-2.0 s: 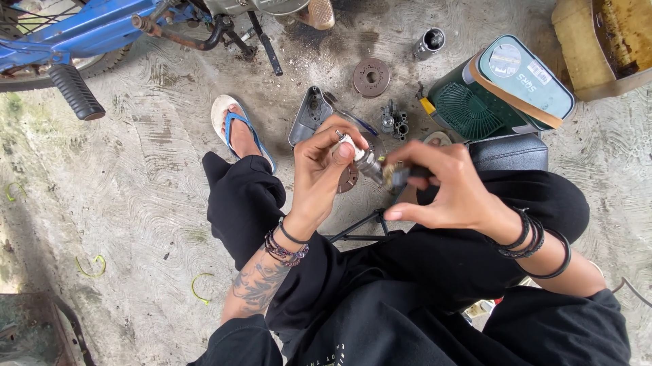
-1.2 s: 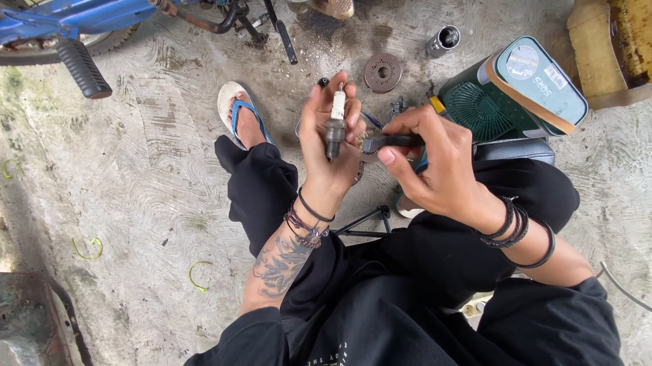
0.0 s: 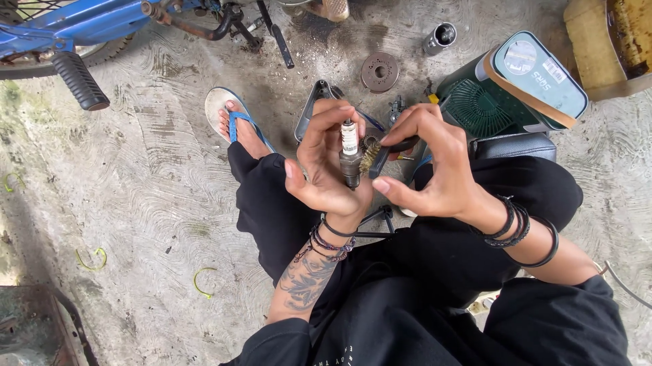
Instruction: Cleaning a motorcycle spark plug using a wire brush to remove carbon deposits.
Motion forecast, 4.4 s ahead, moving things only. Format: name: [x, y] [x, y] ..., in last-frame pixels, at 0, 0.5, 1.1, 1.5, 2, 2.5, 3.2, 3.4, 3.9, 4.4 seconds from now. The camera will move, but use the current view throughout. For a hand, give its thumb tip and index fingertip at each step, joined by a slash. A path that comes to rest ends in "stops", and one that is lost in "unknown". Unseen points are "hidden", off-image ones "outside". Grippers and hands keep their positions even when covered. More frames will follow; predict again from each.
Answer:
spark plug with white insulator: [350, 155] [358, 159] [367, 153] [367, 160] [356, 164] [354, 166] [378, 152] [366, 170] [361, 169] [367, 152]
black-handled brass wire brush: [387, 153] [389, 165] [392, 164] [394, 168] [383, 172] [379, 180] [435, 159] [422, 172] [419, 172] [413, 145]
left hand: [289, 162]/[353, 116] [330, 148]/[362, 132] [327, 174]/[378, 121] [314, 163]/[377, 132] [291, 164]/[363, 140] [285, 168]/[358, 143] [321, 179]/[372, 89] [352, 221]/[376, 111] [348, 228]/[342, 116] [329, 191]/[378, 90]
right hand: [380, 181]/[390, 145] [384, 194]/[398, 164] [384, 191]/[400, 162] [386, 193]/[401, 165] [374, 200]/[392, 171] [371, 211]/[386, 177] [381, 180]/[386, 166] [372, 196]/[370, 183] [367, 188]/[365, 179] [416, 152]/[414, 132]

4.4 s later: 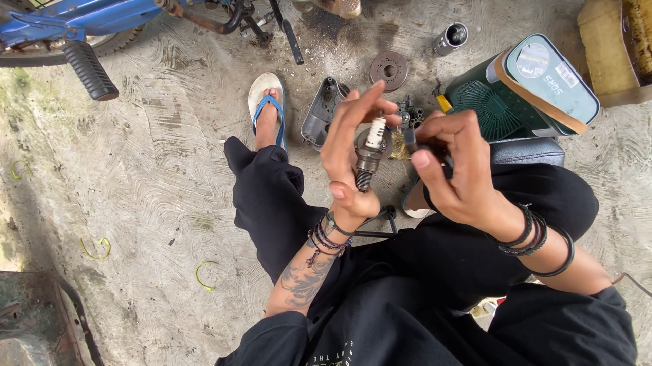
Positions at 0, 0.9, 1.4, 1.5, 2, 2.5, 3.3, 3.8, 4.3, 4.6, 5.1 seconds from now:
spark plug with white insulator: [372, 150] [364, 148] [372, 169] [369, 167] [388, 162] [424, 156] [371, 138] [388, 141] [398, 146] [413, 157] [409, 149]
black-handled brass wire brush: [418, 144] [400, 171] [407, 168] [405, 168] [421, 159] [475, 161] [425, 142] [417, 150] [434, 155] [455, 143] [447, 144]
left hand: [333, 189]/[384, 88] [313, 138]/[407, 117] [335, 152]/[424, 144] [330, 145]/[420, 143] [342, 153]/[385, 74] [416, 202]/[413, 126] [354, 127]/[354, 100] [403, 170]/[380, 102] [415, 169]/[390, 115] [440, 202]/[414, 113] [429, 184]/[404, 113]
right hand: [421, 152]/[419, 132] [388, 169]/[396, 158] [400, 169]/[405, 156] [398, 168]/[403, 155] [397, 173]/[415, 154] [431, 155]/[438, 140] [422, 147]/[424, 125] [415, 158]/[415, 130] [413, 186]/[425, 139] [435, 175]/[449, 129] [429, 173]/[440, 132]

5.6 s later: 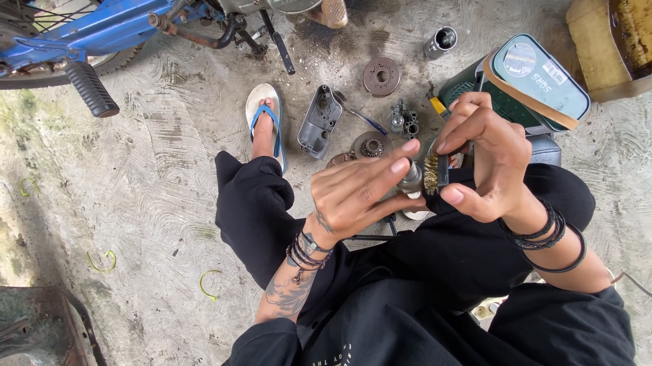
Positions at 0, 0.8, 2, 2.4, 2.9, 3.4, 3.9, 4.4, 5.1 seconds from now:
spark plug with white insulator: [411, 178] [411, 186] [402, 175] [405, 177] [402, 181] [403, 187] [401, 187] [403, 186] [400, 193]
black-handled brass wire brush: [443, 166] [447, 164] [442, 157] [444, 174] [446, 164] [451, 165] [452, 171] [452, 181] [456, 180]
left hand: [421, 192]/[412, 161] [421, 207]/[412, 166] [412, 198]/[402, 154] [407, 197]/[408, 160] [410, 203]/[405, 164] [417, 215]/[405, 173] [414, 212]/[405, 172] [411, 211]/[406, 171] [414, 219]/[406, 177]
right hand: [443, 195]/[437, 148] [441, 192]/[454, 156] [425, 186]/[450, 155] [412, 229]/[433, 190] [417, 221]/[437, 179] [421, 214]/[445, 173] [416, 212]/[440, 171] [406, 231]/[427, 194] [408, 230]/[437, 186]

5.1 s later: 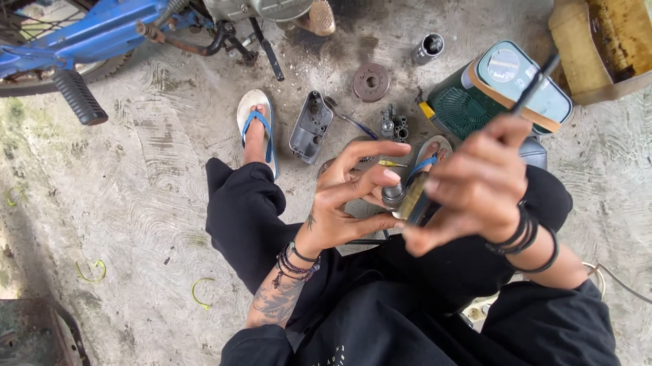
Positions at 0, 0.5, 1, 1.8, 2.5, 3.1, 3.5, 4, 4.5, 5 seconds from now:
spark plug with white insulator: [392, 196] [391, 193] [390, 194] [397, 194] [400, 190] [399, 176] [394, 168] [401, 145] [393, 154] [400, 94]
black-handled brass wire brush: [446, 183] [446, 180] [444, 183] [452, 174] [455, 181] [446, 179] [442, 156] [432, 147] [434, 154] [433, 101]
left hand: [406, 221]/[398, 180] [400, 219]/[392, 176] [400, 219]/[391, 174] [399, 219]/[402, 172] [397, 217]/[407, 174] [393, 202]/[404, 161] [403, 211]/[391, 137] [410, 185]/[398, 119] [401, 187]/[389, 130] [413, 131]/[388, 70]
right hand: [400, 232]/[428, 188] [401, 227]/[428, 182] [399, 218]/[432, 185] [401, 210]/[436, 194] [399, 221]/[430, 202] [392, 203]/[426, 192] [425, 187]/[451, 152] [411, 171]/[441, 142] [400, 182]/[435, 162] [388, 120]/[430, 102]

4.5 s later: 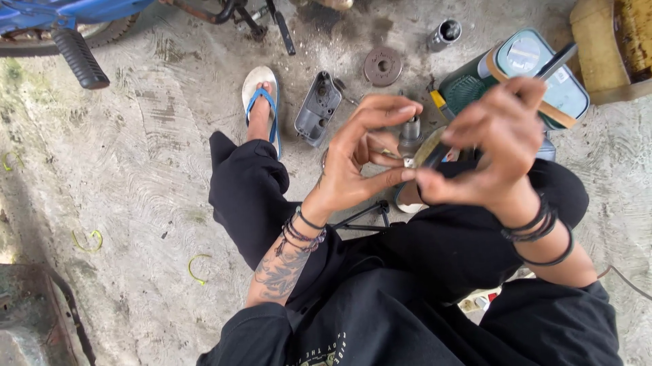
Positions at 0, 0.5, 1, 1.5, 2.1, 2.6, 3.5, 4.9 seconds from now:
spark plug with white insulator: [410, 138] [419, 78] [406, 54] [406, 128] [363, 185] [366, 197] [368, 198] [404, 160]
black-handled brass wire brush: [453, 140] [454, 86] [459, 47] [471, 95] [391, 219] [393, 213] [393, 205] [479, 131]
left hand: [415, 174]/[408, 113] [429, 118]/[410, 51] [423, 85]/[398, 42] [423, 145]/[411, 90] [349, 175]/[377, 155] [319, 173]/[372, 156] [324, 176]/[376, 162] [346, 172]/[428, 83]
right hand: [415, 168]/[453, 149] [405, 104]/[450, 88] [396, 65]/[424, 55] [476, 71]/[474, 69] [388, 223]/[390, 222] [386, 216]/[394, 210] [378, 208]/[388, 197] [440, 146]/[431, 131]

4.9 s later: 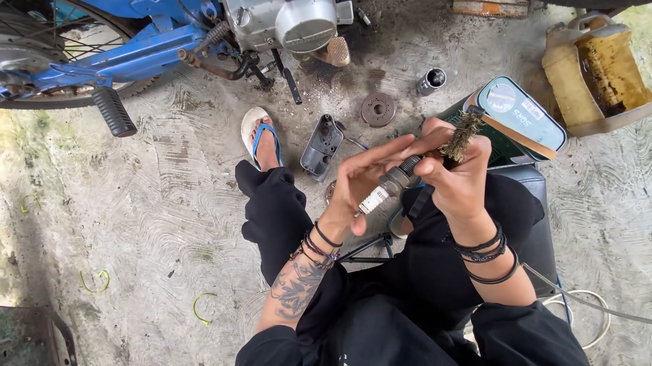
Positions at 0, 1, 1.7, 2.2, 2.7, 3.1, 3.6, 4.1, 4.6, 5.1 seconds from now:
spark plug with white insulator: [390, 184] [411, 192] [396, 176] [393, 179] [409, 169] [409, 167] [411, 177] [413, 179] [408, 191] [397, 229]
black-handled brass wire brush: [450, 158] [465, 156] [428, 177] [424, 183] [436, 182] [440, 174] [441, 187] [442, 192] [453, 191] [439, 230]
left hand: [341, 195]/[408, 120] [382, 242]/[413, 132] [399, 234]/[403, 137] [399, 226]/[396, 140] [414, 205]/[413, 142] [418, 188]/[411, 147] [421, 194]/[415, 165] [414, 197]/[411, 174] [414, 205]/[402, 186] [405, 240]/[389, 229]
right hand: [418, 170]/[412, 159] [444, 168]/[424, 162] [424, 184]/[427, 167] [420, 183]/[417, 163] [426, 191]/[423, 165] [413, 202]/[439, 169] [396, 219]/[432, 194] [396, 221]/[432, 198] [403, 232]/[435, 201] [392, 272]/[421, 248]

